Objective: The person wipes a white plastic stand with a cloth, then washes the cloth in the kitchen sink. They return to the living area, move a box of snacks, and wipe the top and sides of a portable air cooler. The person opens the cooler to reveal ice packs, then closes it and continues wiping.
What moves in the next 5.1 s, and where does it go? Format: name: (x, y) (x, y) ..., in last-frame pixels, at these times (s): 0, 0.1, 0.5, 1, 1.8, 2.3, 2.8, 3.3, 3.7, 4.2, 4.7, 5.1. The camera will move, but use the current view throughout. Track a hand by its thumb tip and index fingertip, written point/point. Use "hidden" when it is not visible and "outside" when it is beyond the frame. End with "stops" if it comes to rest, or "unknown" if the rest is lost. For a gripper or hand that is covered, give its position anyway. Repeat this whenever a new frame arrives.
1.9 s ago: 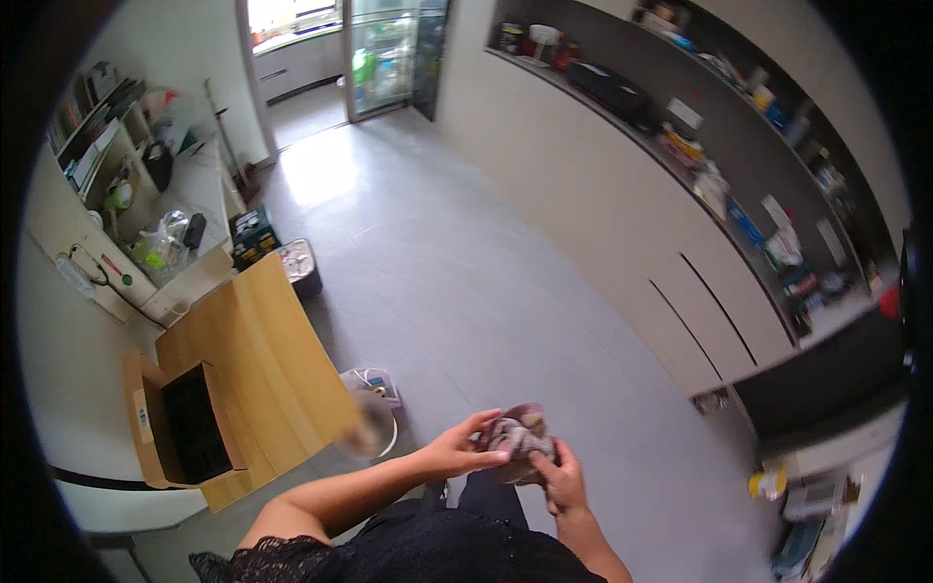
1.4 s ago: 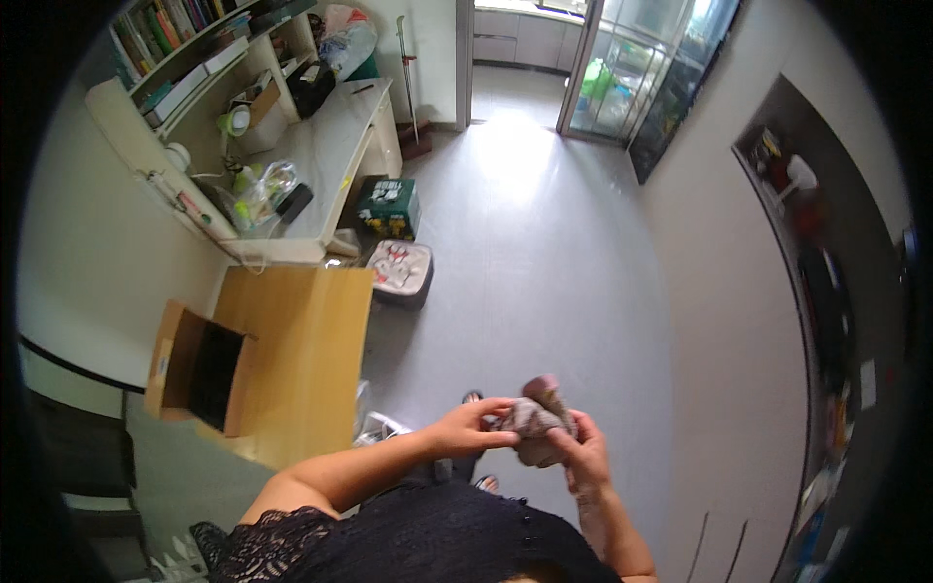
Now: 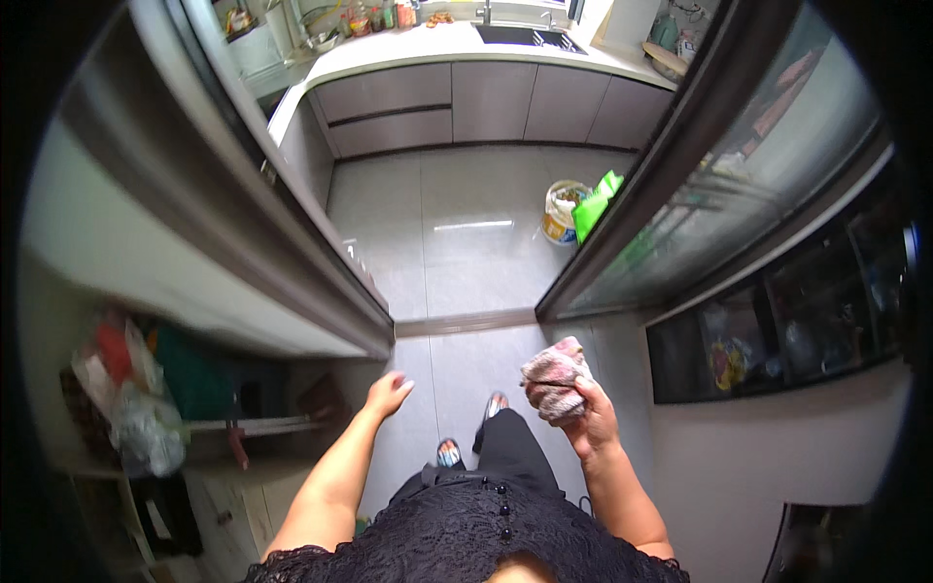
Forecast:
pink and grey cleaning cloth: (557, 379) (568, 311) (518, 114) (527, 47) (504, 24) (498, 46) (505, 44) (505, 46) (510, 41) (505, 35) (507, 41) (512, 45)
dark grey gooseneck faucet with lever: (487, 12) (487, 12) (487, 12) (487, 12) (487, 12) outside stops
left hand: (408, 384)/(398, 376) (432, 302)/(425, 292) (394, 225)/(385, 222) (456, 53)/(455, 49) (477, 12)/(479, 8) outside outside (499, 46)/(505, 48) (507, 39)/(508, 41) (513, 35)/(515, 34) (501, 37)/(506, 46) (503, 45)/(509, 47)
right hand: (580, 374)/(561, 361) (591, 309)/(572, 300) (535, 110)/(523, 112) (537, 39)/(531, 46) (509, 20)/(510, 27) (500, 41)/(503, 47) (506, 39)/(511, 44) (511, 43)/(513, 43) (506, 40)/(510, 45) (513, 36)/(511, 38) (511, 35)/(507, 37) (513, 34)/(517, 43)

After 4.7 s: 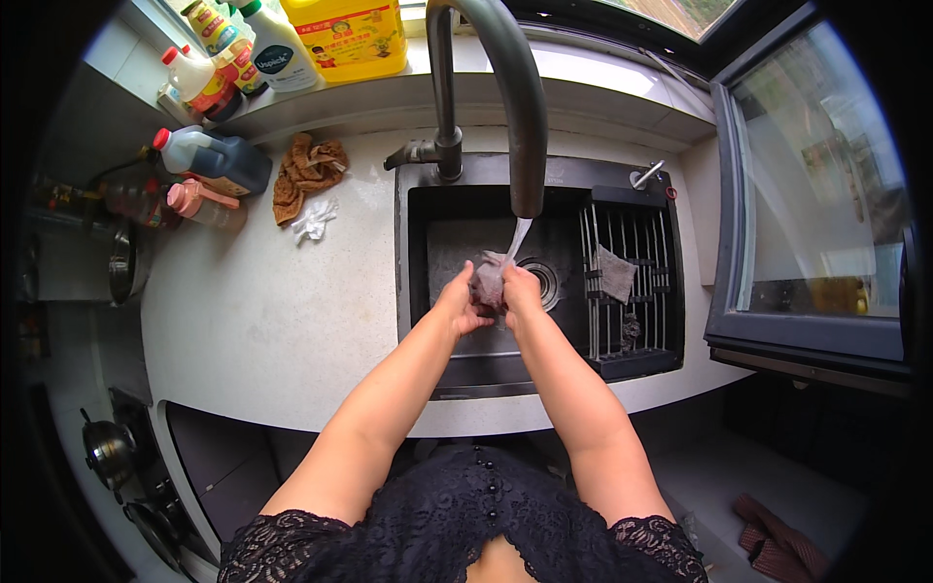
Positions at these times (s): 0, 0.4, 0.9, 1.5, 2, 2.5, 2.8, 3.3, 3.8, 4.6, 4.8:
left hand: (473, 263)/(486, 274) (479, 271)/(494, 269) (486, 266)/(504, 280) (504, 326)/(501, 320) (499, 300)/(497, 306) (476, 257)/(495, 264) (484, 278)/(491, 273) (467, 275)/(479, 285) (488, 263)/(504, 269) (429, 163)/(388, 154) (467, 245)/(452, 255)
right hand: (503, 259)/(490, 263) (509, 267)/(515, 267) (510, 257)/(494, 265) (489, 268)/(492, 279) (506, 264)/(494, 270) (504, 259)/(496, 262) (504, 282)/(502, 287) (487, 292)/(493, 287) (527, 268)/(508, 268) (508, 253)/(498, 262) (523, 253)/(490, 269)

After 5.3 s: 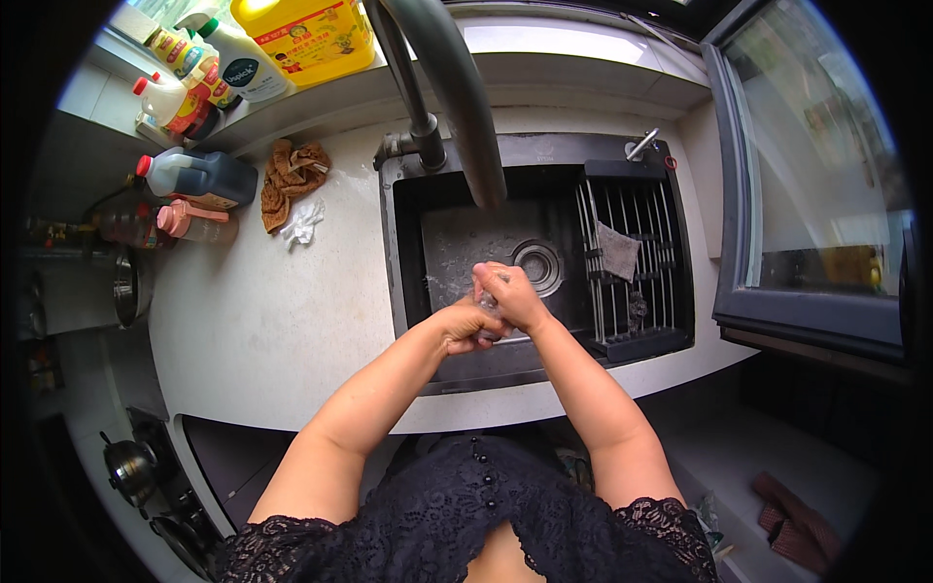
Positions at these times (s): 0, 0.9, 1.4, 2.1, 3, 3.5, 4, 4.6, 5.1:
pink and grey cleaning cloth: (487, 303) (507, 280) (478, 278) (492, 276) (486, 270) (487, 298) (504, 318) (506, 302) (522, 308)
left hand: (508, 330)/(505, 310) (476, 264)/(452, 213) (449, 233)/(424, 220) (477, 276)/(491, 274) (364, 150)/(345, 153) (467, 268)/(474, 281) (504, 277)/(514, 285) (516, 330)/(511, 324) (526, 350)/(547, 339)
right hand: (476, 268)/(476, 293) (535, 234)/(515, 256) (503, 237)/(488, 259) (491, 281)/(523, 246) (487, 284)/(493, 257) (502, 282)/(499, 274) (521, 272)/(509, 276) (503, 277)/(511, 278) (527, 301)/(511, 239)

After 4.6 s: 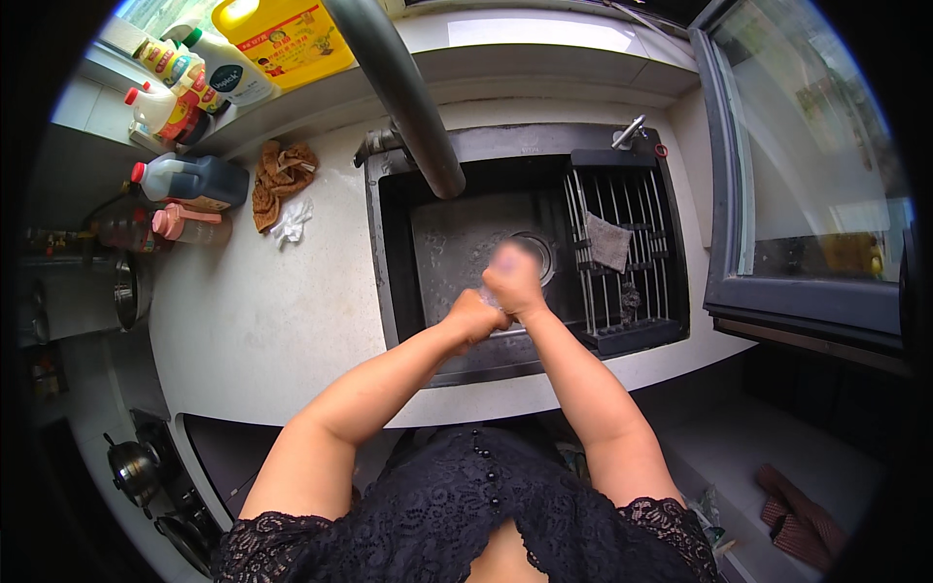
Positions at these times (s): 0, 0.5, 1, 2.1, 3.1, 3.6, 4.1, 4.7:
pink and grey cleaning cloth: (494, 294) (505, 300) (506, 311) (505, 319) (501, 282) (535, 460) outside outside
left hand: (506, 322)/(500, 317) (510, 342)/(532, 331) (528, 350)/(519, 335) (524, 340)/(510, 337) (437, 268)/(454, 263) (506, 388)/(540, 401) outside outside
right hand: (490, 269)/(499, 270) (507, 293)/(492, 230) (485, 259)/(508, 293) (490, 273)/(495, 295) (572, 289)/(559, 274) (544, 484)/(474, 426) outside outside

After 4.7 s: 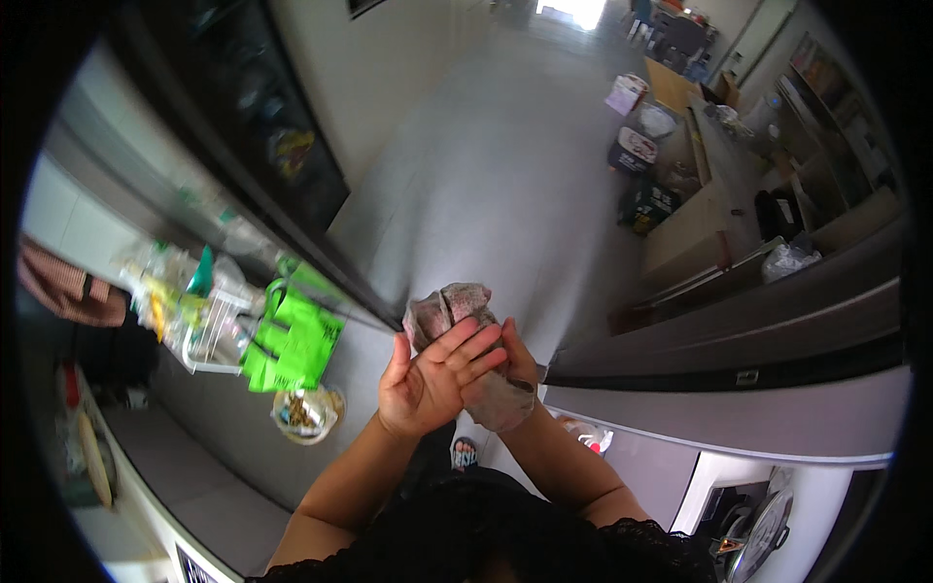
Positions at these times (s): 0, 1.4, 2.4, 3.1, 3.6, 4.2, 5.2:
pink and grey cleaning cloth: (464, 328) outside outside outside outside outside outside
left hand: (396, 332)/(476, 320) outside outside outside outside outside outside
right hand: (512, 311)/(447, 303) (569, 11)/(563, 18) outside outside outside outside outside

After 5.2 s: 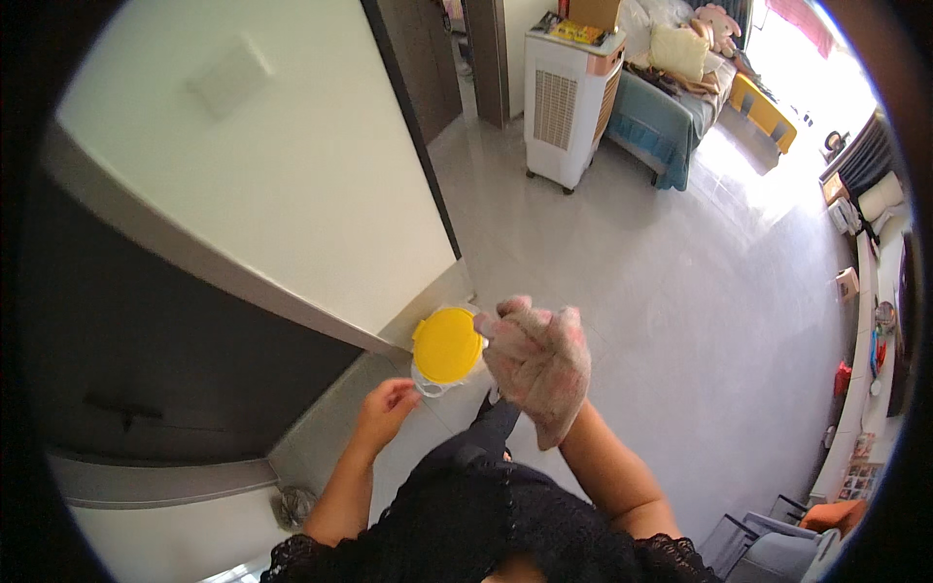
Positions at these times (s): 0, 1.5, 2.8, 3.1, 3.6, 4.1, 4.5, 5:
pink and grey cleaning cloth: (539, 364) (647, 52) (634, 14) (617, 6) (591, 21) stops
yellow and black snack bag: (574, 31) (574, 31) (567, 56) (555, 55) outside outside outside outside
left hand: (415, 396)/(413, 384) (587, 37)/(580, 34) (555, 58)/(531, 55) (543, 54)/(532, 58) outside outside outside outside
right hand: (560, 310)/(544, 335) (636, 49)/(637, 54) (627, 11)/(628, 15) (609, 2)/(605, 9) (591, 13)/(584, 3) outside outside outside

